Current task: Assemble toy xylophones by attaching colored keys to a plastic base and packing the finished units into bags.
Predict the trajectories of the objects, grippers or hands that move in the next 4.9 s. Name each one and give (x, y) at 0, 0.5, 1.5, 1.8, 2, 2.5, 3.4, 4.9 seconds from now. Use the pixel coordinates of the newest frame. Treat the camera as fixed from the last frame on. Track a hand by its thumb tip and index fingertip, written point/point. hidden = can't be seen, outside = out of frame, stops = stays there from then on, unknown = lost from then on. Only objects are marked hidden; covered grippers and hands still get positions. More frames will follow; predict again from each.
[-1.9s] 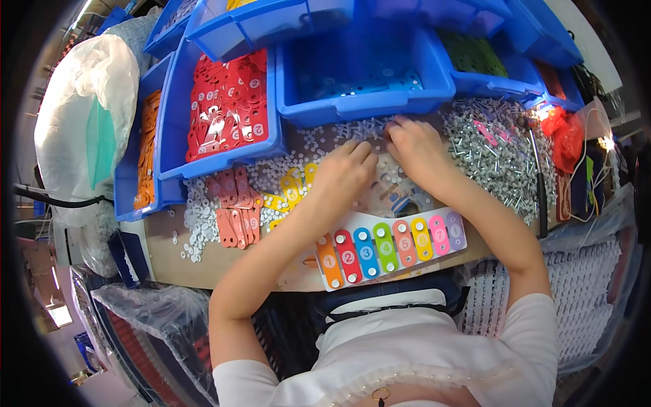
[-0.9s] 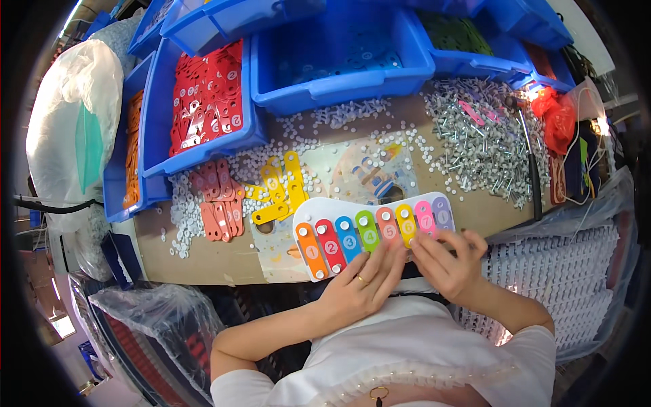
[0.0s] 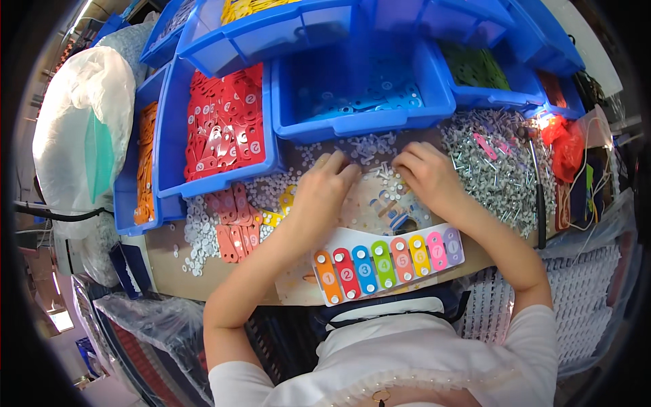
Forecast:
toy xylophone with colored keys: (387, 263) (387, 263) (388, 257) (385, 253) (387, 252) (385, 260) (378, 259) (392, 248)
small hammer with black handle: (538, 183) (538, 183) (538, 183) (538, 183) (538, 183) (538, 183) (538, 183) (474, 283)
left hand: (351, 184)/(359, 170) (380, 200)/(389, 193) (428, 249)/(446, 227) (423, 268)/(439, 237) (423, 265)/(439, 236) (375, 186)/(382, 175) (415, 289)/(437, 268) (328, 241)/(324, 236)
right hand: (402, 169)/(397, 161) (445, 196)/(442, 182) (452, 252)/(451, 240) (453, 226)/(450, 216) (407, 164)/(404, 158) (457, 209)/(458, 203) (469, 253)/(470, 243) (460, 263)/(452, 261)

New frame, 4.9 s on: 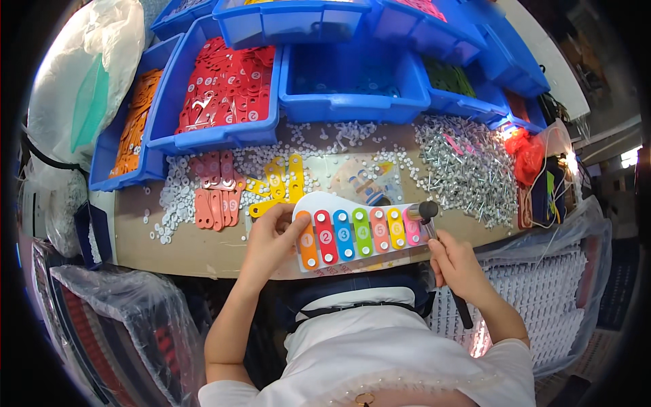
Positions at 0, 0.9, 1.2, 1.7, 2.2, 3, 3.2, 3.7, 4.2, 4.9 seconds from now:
toy xylophone with colored keys: (364, 232) (363, 231) (361, 231) (366, 226) (365, 229) (367, 230) (366, 228) (361, 232) (368, 234) (161, 278)
small hammer with black handle: (446, 265) (402, 256) (390, 261) (399, 299) (415, 293) (438, 290) (446, 292) (455, 284) (495, 177) hidden
left hand: (306, 215)/(300, 213) (319, 232)/(304, 205) (320, 239)/(300, 202) (342, 277)/(327, 209) (359, 275)/(356, 208) (356, 262)/(357, 201) (351, 263)/(356, 201) (348, 265)/(352, 203) (316, 246)/(301, 210) (199, 353)/(145, 349)
right hand: (433, 242)/(424, 243) (382, 240)/(380, 238) (369, 247)/(369, 254) (367, 296)/(364, 279) (402, 281)/(394, 274) (421, 278)/(423, 277) (433, 272)/(432, 273) (446, 261)/(442, 264) (494, 184)/(502, 166) (245, 312)/(201, 308)

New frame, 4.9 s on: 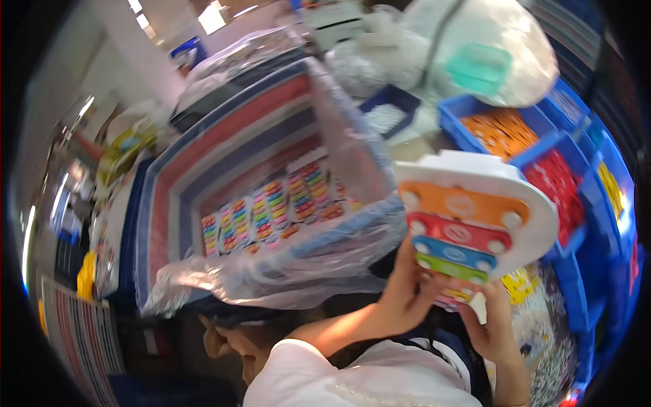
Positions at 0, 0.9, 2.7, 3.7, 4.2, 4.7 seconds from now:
toy xylophone with colored keys: (468, 229) (330, 196) hidden hidden hidden hidden
left hand: (448, 291)/(422, 234) (327, 194)/(324, 189) (320, 130)/(323, 123) (533, 345)/(538, 352) (531, 332)/(538, 337) (511, 334)/(516, 316)
right hand: (468, 307)/(477, 277) (376, 221)/(394, 224) (348, 229)/(357, 204) unknown

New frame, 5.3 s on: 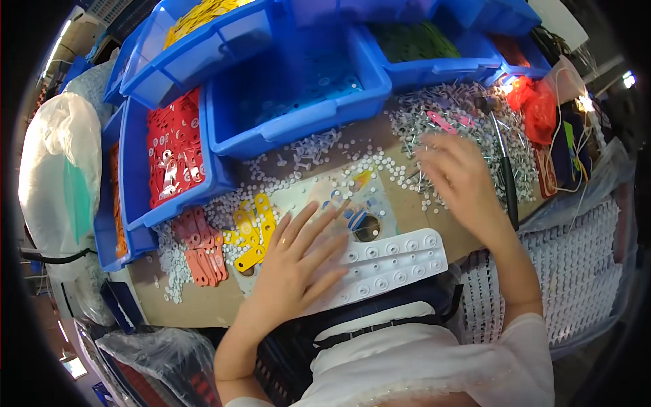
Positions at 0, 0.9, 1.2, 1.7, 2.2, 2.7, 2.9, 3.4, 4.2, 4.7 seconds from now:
left hand: (342, 268)/(344, 234) (413, 154)/(411, 142) (407, 156)/(413, 142) (415, 137)/(420, 130) (283, 277)/(281, 268) (308, 294)/(304, 283) (306, 303)/(304, 290) (355, 165)/(358, 154) (335, 160)/(336, 152) (322, 173)/(334, 161)
right hand: (423, 181)/(417, 159) (439, 142)/(439, 126) (430, 146)/(435, 135) (459, 148)/(464, 138) (357, 270)/(356, 263) (339, 283)/(333, 279) (346, 283)/(338, 278) (418, 143)/(419, 134) (422, 223)/(422, 212) (397, 237)/(397, 226)

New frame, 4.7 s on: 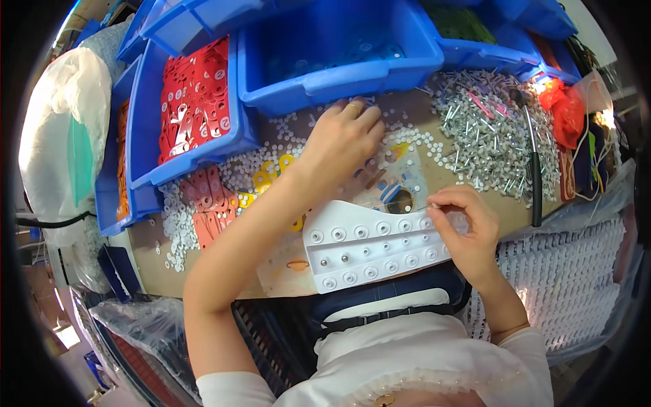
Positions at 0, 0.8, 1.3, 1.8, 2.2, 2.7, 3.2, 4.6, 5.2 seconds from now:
left hand: (357, 139)/(371, 129) (365, 271)/(387, 248) (417, 123)/(432, 103) (405, 134)/(424, 117) (383, 206)/(391, 191) (396, 245)/(405, 231) (401, 239)/(412, 223) (434, 239)/(447, 220) (326, 125)/(322, 118)
right hand: (430, 214)/(434, 202) (400, 248)/(401, 242) (443, 116)/(443, 99) (474, 120)/(473, 108) (454, 225)/(449, 216) (441, 239)/(435, 230) (440, 234)/(436, 224) (478, 237)/(476, 227) (423, 158)/(409, 138)

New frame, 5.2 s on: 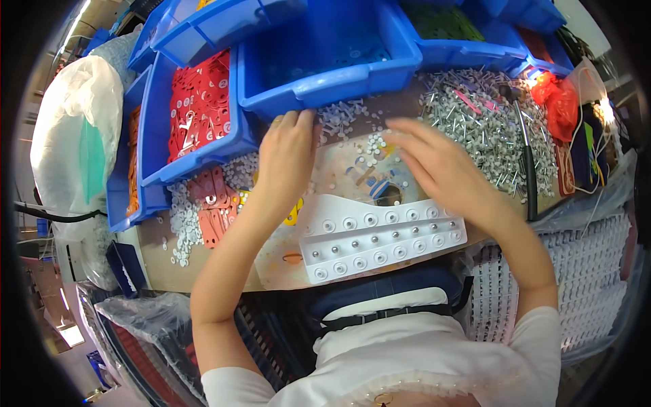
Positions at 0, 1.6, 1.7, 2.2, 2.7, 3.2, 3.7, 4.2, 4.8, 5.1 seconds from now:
left hand: (318, 129)/(315, 123) (197, 218)/(192, 213) (201, 212)/(197, 207) (172, 238)/(171, 236) (289, 238)/(282, 226) (320, 255)/(322, 235) (325, 242)/(323, 227) (329, 255)/(333, 229) (175, 246)/(167, 241) (200, 221)/(187, 211)
right hand: (410, 156)/(395, 137) (241, 208)/(231, 207) (230, 213)/(220, 210) (235, 205)/(230, 199) (356, 218)/(354, 210) (351, 237)/(344, 226) (352, 229)/(346, 220) (371, 248)/(355, 238) (246, 257)/(220, 258) (260, 225)/(238, 228)

